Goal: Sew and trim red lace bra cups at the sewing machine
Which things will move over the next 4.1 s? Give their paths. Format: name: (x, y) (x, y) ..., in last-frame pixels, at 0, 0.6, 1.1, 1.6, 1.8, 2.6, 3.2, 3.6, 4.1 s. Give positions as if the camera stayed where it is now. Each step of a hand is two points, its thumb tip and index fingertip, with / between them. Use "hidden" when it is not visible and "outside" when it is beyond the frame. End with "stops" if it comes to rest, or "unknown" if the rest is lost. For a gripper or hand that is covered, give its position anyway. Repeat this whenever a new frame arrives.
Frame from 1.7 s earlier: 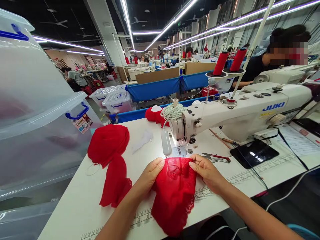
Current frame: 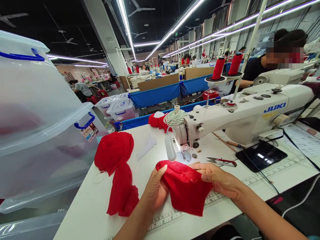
red lace bra cup: (185, 186) (186, 178) (187, 180) (177, 174) (177, 174) (177, 173) (178, 172) (175, 169) (178, 175)
left hand: (169, 164)/(170, 163) (173, 169)/(173, 164) (169, 164)/(173, 161) (160, 163)/(164, 158) (159, 163)/(163, 156) (159, 164)/(162, 156) (158, 161)/(163, 152) (162, 164)/(159, 151) (165, 164)/(166, 157)
right hand: (201, 177)/(188, 171) (199, 161)/(197, 161) (195, 160)/(193, 163) (196, 171)/(191, 157) (195, 169)/(192, 156) (198, 162)/(197, 157) (199, 159)/(197, 157) (200, 163)/(198, 158) (205, 165)/(199, 164)

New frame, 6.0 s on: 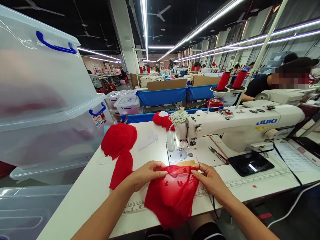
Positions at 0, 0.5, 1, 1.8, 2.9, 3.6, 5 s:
red lace bra cup: (173, 194) (178, 191) (177, 187) (175, 186) (177, 184) (175, 186) (185, 177)
wooden-handled awl tool with cord: (204, 176) (208, 171) (202, 168) (197, 166) (199, 165) hidden (202, 165)
left hand: (170, 173)/(169, 175) (177, 163)/(176, 166) (182, 165)/(180, 165) (178, 160)/(178, 165) (178, 160)/(176, 164) (178, 160)/(180, 162) (181, 166)/(184, 156)
right hand: (190, 169)/(191, 172) (196, 165)/(197, 169) (192, 163)/(190, 168) (189, 162)/(188, 167) (191, 161)/(190, 164) (192, 174)/(179, 161) (195, 164)/(192, 167)

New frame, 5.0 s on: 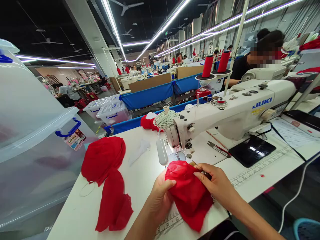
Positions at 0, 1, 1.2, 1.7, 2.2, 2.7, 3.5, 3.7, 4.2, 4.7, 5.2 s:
red lace bra cup: (188, 192) (186, 196) (182, 185) (181, 182) (179, 185) (175, 178) (174, 176) (173, 176) (170, 174) (171, 173) (173, 173)
wooden-handled awl tool with cord: (204, 173) (197, 176) (200, 171) (199, 170) (194, 173) (195, 172) (197, 178) (197, 178) (198, 181) (199, 179) (201, 184)
left hand: (180, 181)/(181, 165) (177, 169)/(182, 168) (170, 166)/(173, 163) (170, 166)/(171, 160) (170, 166)/(175, 166) (165, 164)/(167, 163) (159, 166)/(163, 160) (161, 167)/(162, 163) (157, 168)/(157, 162) (158, 168)/(157, 159) (165, 166)/(162, 160)
right hand: (196, 171)/(193, 176) (193, 176)/(186, 174) (199, 175)/(193, 173) (198, 171)/(191, 169) (193, 175)/(185, 167) (191, 170)/(185, 163) (187, 169)/(186, 178) (184, 170)/(186, 174) (185, 170)/(183, 170) (186, 170)/(181, 166) (192, 164)/(188, 163)

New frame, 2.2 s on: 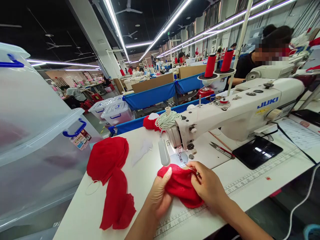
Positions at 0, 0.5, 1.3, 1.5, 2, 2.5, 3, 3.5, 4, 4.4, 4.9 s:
red lace bra cup: (181, 185) (177, 179) (176, 177) (175, 177) (172, 175) (173, 174) (175, 173) (182, 176) (187, 174) stops
wooden-handled awl tool with cord: (197, 174) (197, 173) (199, 179) (200, 179) (200, 181) (201, 180) (204, 185) (210, 185) (214, 186) stops
left hand: (173, 167)/(177, 166) (167, 164)/(169, 163) (161, 166)/(165, 160) (164, 167)/(164, 163) (160, 168)/(160, 162) (160, 168)/(160, 159) (167, 167)/(165, 160) (169, 167)/(169, 163) (173, 170)/(175, 161) (173, 171)/(175, 159) (170, 168)/(175, 160)
right hand: (196, 176)/(187, 168) (193, 171)/(187, 163) (189, 170)/(188, 179) (186, 171)/(188, 175) (187, 171)/(185, 170) (189, 170)/(184, 166) (194, 165)/(190, 163) (203, 164)/(207, 169) (202, 166)/(210, 170) (202, 167)/(211, 169) (203, 165)/(213, 168)

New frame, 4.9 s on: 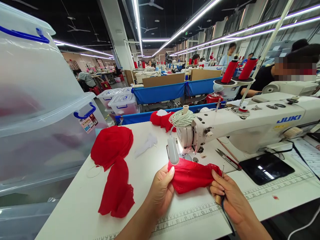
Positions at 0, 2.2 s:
red lace bra cup: (193, 176) (180, 173)
wooden-handled awl tool with cord: (219, 193) (210, 182)
right hand: (212, 170)/(219, 175) (203, 171)/(200, 174)

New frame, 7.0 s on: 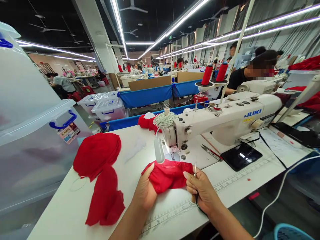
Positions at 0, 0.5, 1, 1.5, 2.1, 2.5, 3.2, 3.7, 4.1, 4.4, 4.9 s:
red lace bra cup: (168, 175) (167, 176) (167, 174) (168, 175) (168, 175) (169, 174) (151, 191) (137, 185) (137, 185) (137, 185) (138, 205)
red lace bra cup: (105, 198) (105, 198) (105, 198) (105, 198) (105, 198) (105, 198) (102, 205) (142, 235) (187, 210) (179, 218) (194, 188)
wooden-handled awl tool with cord: (194, 191) (194, 192) (194, 190) (195, 191) (195, 190) (196, 191) (166, 195) (174, 205) (207, 195) (203, 203) (211, 183)
left hand: (155, 164)/(159, 158) (156, 165)/(158, 159) (154, 164)/(156, 158) (153, 164)/(157, 159) (153, 165)/(156, 159) (160, 168)/(159, 158) (102, 204)/(83, 213) (136, 227)/(140, 210) (175, 212)/(178, 207) (180, 210)/(184, 204) (131, 205)/(127, 205)
right hand: (184, 171)/(186, 172) (184, 171)/(185, 172) (186, 168)/(187, 170) (187, 167)/(185, 169) (190, 165)/(186, 169) (190, 165)/(188, 170) (164, 201)/(166, 207) (158, 207)/(158, 207) (195, 188)/(191, 183) (191, 201)/(189, 199) (196, 178)/(192, 172)

